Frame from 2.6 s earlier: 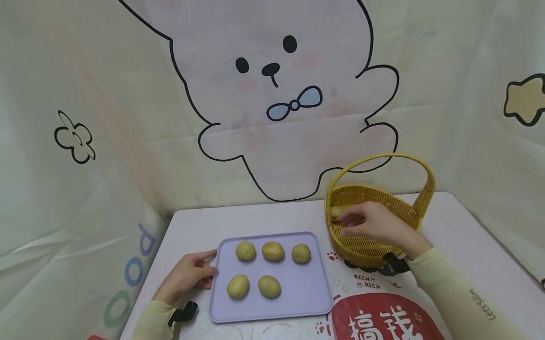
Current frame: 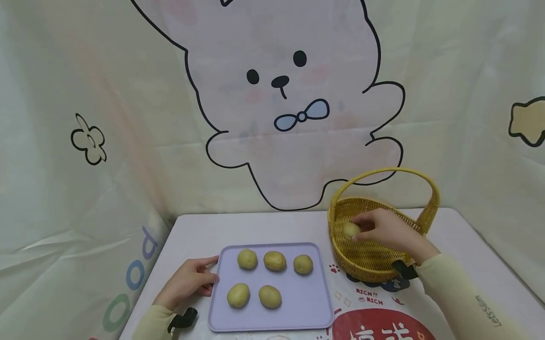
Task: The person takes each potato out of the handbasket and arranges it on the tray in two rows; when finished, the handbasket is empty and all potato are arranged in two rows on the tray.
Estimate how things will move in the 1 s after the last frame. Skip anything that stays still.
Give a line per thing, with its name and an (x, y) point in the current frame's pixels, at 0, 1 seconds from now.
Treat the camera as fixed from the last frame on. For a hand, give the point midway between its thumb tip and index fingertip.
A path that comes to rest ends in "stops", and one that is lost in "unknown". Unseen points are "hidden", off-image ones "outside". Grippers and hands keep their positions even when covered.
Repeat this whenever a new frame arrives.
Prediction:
yellow potato: (352, 230) (306, 280)
right hand: (354, 234) (311, 283)

